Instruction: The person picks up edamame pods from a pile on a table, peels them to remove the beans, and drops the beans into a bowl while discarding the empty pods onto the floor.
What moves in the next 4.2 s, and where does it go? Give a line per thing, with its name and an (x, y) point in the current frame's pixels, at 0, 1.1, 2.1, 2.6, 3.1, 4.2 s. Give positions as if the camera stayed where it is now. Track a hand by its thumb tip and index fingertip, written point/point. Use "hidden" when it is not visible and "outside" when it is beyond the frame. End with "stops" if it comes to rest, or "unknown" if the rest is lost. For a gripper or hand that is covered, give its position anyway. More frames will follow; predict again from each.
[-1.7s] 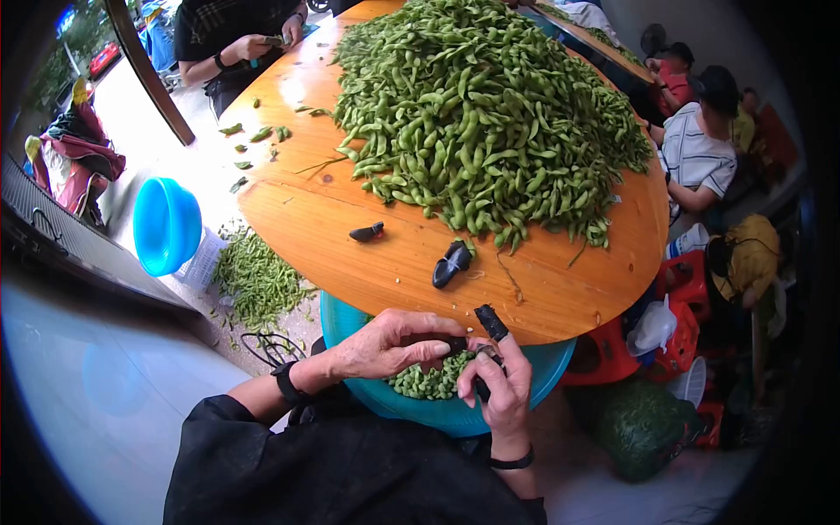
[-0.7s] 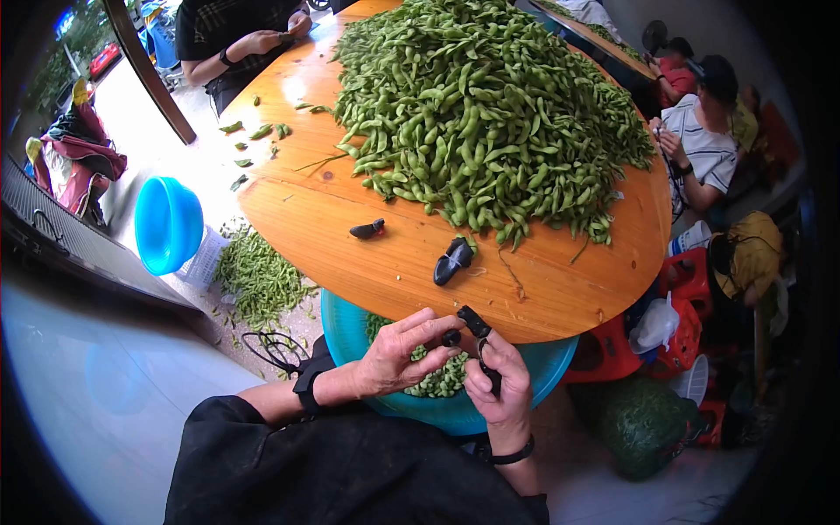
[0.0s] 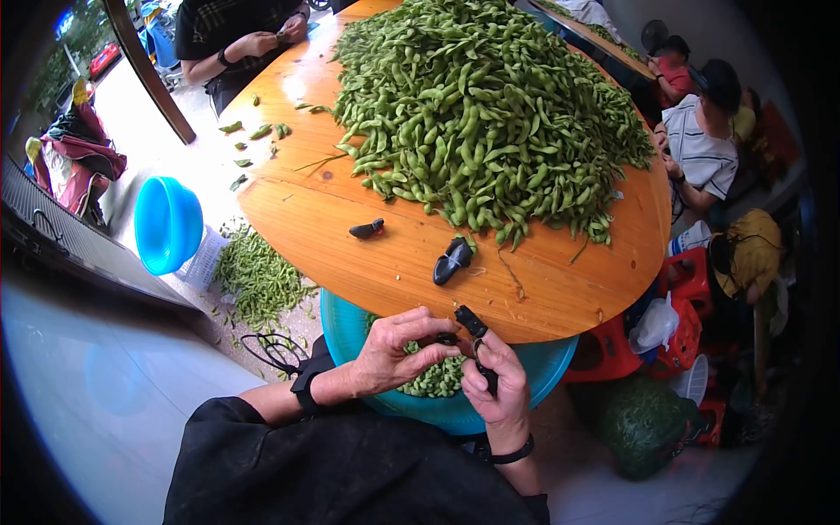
black finger sleeve with white band: (451, 262) (453, 248) (425, 226) stops
short black taped finger guard: (446, 339) hidden (395, 265) stops
small black fingertip cap: (462, 248) (463, 249) (468, 317) (463, 334) (469, 330) (456, 366)
small black-handled shelling blade: (487, 371) (502, 372) (523, 368) (502, 376) (501, 369) (484, 399)
left hand: (451, 355)/(455, 327) (444, 268)/(441, 246) (455, 333)/(462, 310) (448, 346)/(461, 326) (445, 341)/(463, 318) (451, 369)/(466, 357)
right hand: (485, 343)/(465, 316) (502, 346)/(494, 312) (509, 354)/(512, 317) (496, 358)/(512, 320) (488, 360)/(491, 315) (472, 392)/(481, 350)

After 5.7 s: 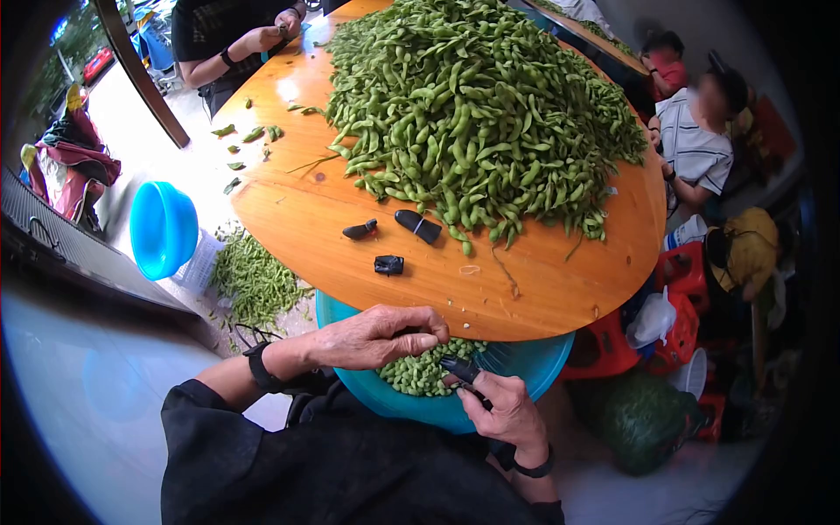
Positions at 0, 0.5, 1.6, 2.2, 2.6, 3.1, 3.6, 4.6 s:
small black-handled shelling blade: (475, 394) (468, 401) (502, 392) (457, 402) (462, 398) (472, 395) (503, 370) (467, 384)
left hand: (434, 342)/(440, 342) (441, 385)/(455, 361) (414, 373)/(433, 345) (422, 383)/(439, 349) (431, 378)/(449, 349) (431, 365)/(445, 340) (427, 351)/(449, 327) (436, 379)/(466, 331)
right hand: (465, 390)/(451, 367) (453, 399)/(446, 383) (480, 393)/(479, 344) (437, 403)/(444, 344) (439, 401)/(437, 342) (452, 399)/(457, 334) (484, 366)/(493, 319) (448, 373)/(449, 366)

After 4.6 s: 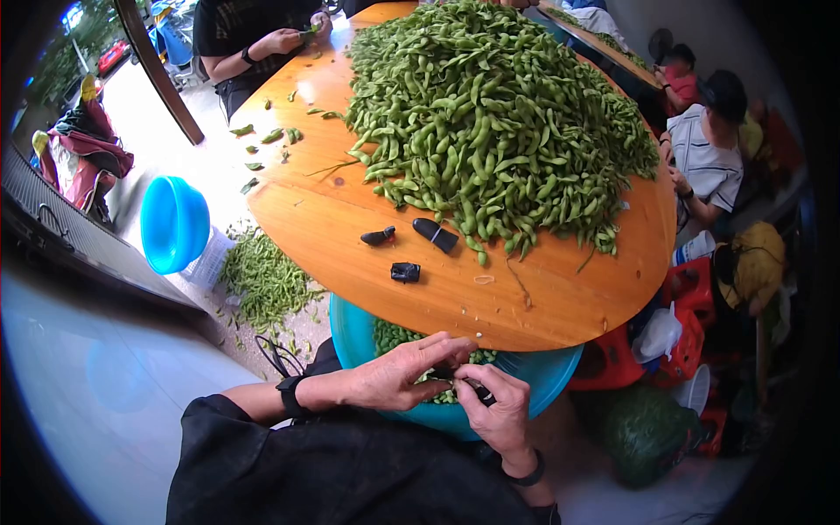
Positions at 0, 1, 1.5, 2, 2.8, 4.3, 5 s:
short black taped finger guard: (406, 272) (406, 272) (406, 272) (406, 272) (406, 272) (406, 273) (431, 335)
small black-handled shelling blade: (478, 391) (483, 394) (485, 396) (459, 412) (469, 398) (476, 383) (466, 382)
left hand: (448, 386)/(480, 340) (432, 387)/(452, 361) (443, 367)/(463, 330) (467, 332)/(462, 322) (452, 359)/(448, 352) (403, 290)/(403, 265) (425, 348)/(442, 321)
right hand: (459, 381)/(461, 374) (462, 398)/(445, 367) (463, 402)/(461, 349) (444, 419)/(438, 354) (448, 403)/(441, 356) (455, 384)/(449, 344) (446, 376)/(449, 332)

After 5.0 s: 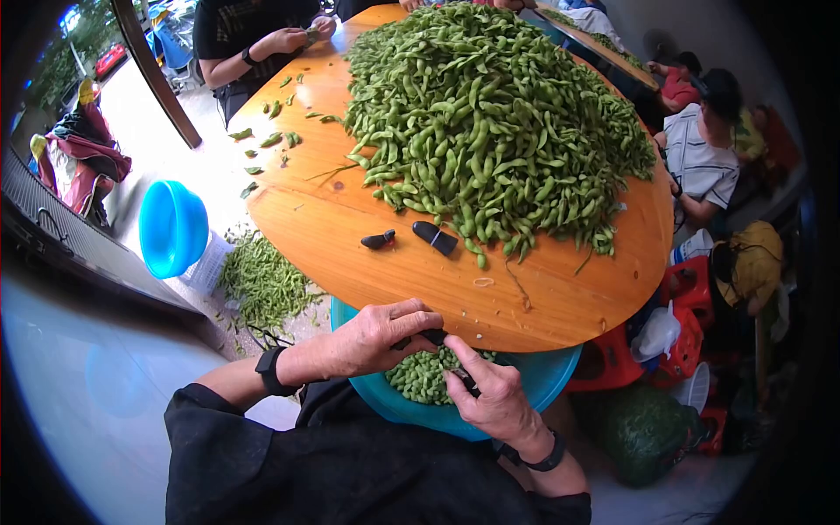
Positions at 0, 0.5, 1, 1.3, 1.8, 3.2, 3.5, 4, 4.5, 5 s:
short black taped finger guard: (432, 337) (443, 351) (452, 360) (456, 365) hidden hidden hidden hidden hidden hidden
small black-handled shelling blade: (467, 383) (466, 395) (465, 405) (468, 404) (473, 401) hidden (473, 408) (476, 401) (479, 394) (483, 396)
left hand: (426, 350)/(443, 323) (429, 360)/(452, 337) (436, 364)/(471, 344) (447, 368)/(454, 354) (445, 373)/(461, 355) (446, 369)/(442, 362) (462, 354)/(463, 346) (442, 377)/(433, 372) (392, 248)/(381, 226) (434, 257)/(436, 236)
right hand: (448, 377)/(450, 334) (456, 381)/(446, 345) (447, 405)/(448, 349) (472, 395)/(465, 367) (454, 408)/(456, 358) (487, 388)/(453, 363) (458, 410)/(445, 353) (481, 393)/(458, 368) (458, 397)/(464, 396) (464, 390)/(465, 393)

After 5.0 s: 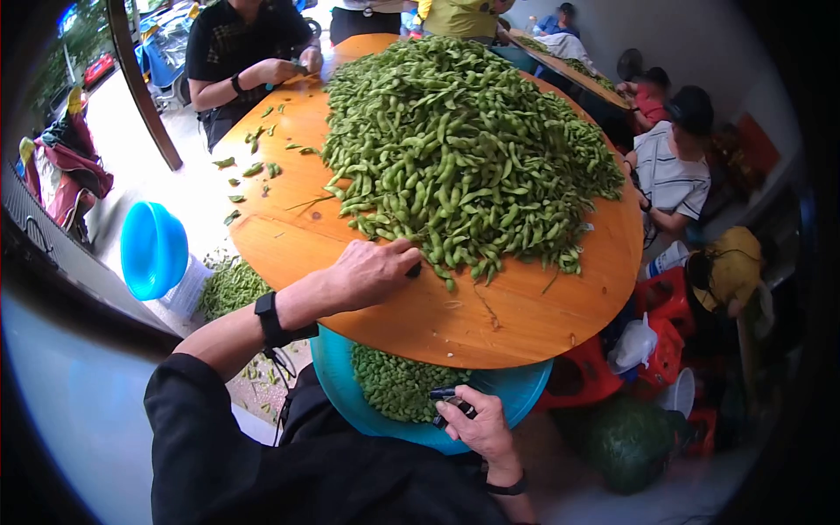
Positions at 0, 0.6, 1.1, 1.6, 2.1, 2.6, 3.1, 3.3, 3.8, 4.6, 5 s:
small black-handled shelling blade: (457, 409) (449, 408) (444, 409) (446, 412) (445, 411) (444, 412) (456, 408) (460, 410) (467, 405) (447, 395) (449, 397)
left hand: (406, 282)/(407, 263) (368, 346)/(367, 336) (283, 416)/(293, 409) (299, 419)/(290, 425) (300, 412)/(313, 395) (333, 384)/(337, 372) (326, 369)/(327, 366) (325, 375)/(327, 372) (324, 373)/(327, 363) (317, 401)/(318, 398) (283, 419)/(283, 416)
right hand: (438, 404)/(440, 408) (433, 406)/(436, 409) (432, 408)/(434, 407) (430, 409)/(435, 412) (429, 408)/(434, 411) (430, 408)/(435, 412) (436, 414)/(432, 399) (440, 419)/(435, 395) (454, 413)/(443, 382) (436, 400)/(437, 400) (437, 398)/(434, 403)

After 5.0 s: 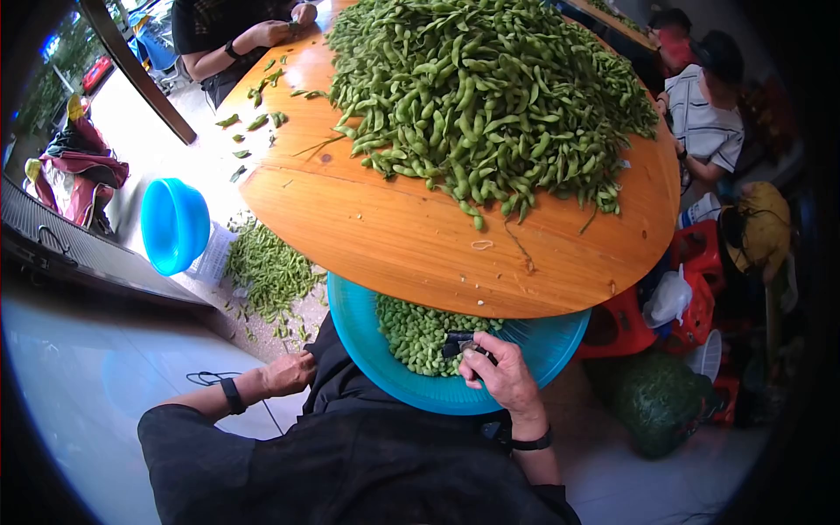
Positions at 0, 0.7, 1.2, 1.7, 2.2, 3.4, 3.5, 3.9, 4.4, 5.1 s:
small black-handled shelling blade: (479, 352) (504, 351) (487, 346) (494, 360) (474, 361) (486, 358) (485, 360) (473, 364) (463, 367) (466, 338)
left hand: (308, 378)/(308, 375) (463, 342)/(460, 357) (453, 366)/(450, 369) (280, 261)/(274, 260) (438, 346)/(443, 332) (397, 299)/(386, 311) (375, 278)/(378, 302) (299, 272)/(288, 238) (443, 331)/(444, 318) (318, 284)/(324, 310)
right hand: (465, 353)/(463, 359) (483, 346)/(479, 329) (474, 331)/(484, 316) (471, 347)/(492, 313) (452, 354)/(473, 331) (458, 346)/(484, 329) (456, 350)/(480, 336) (446, 355)/(467, 340) (437, 364)/(455, 339) (458, 345)/(460, 346)

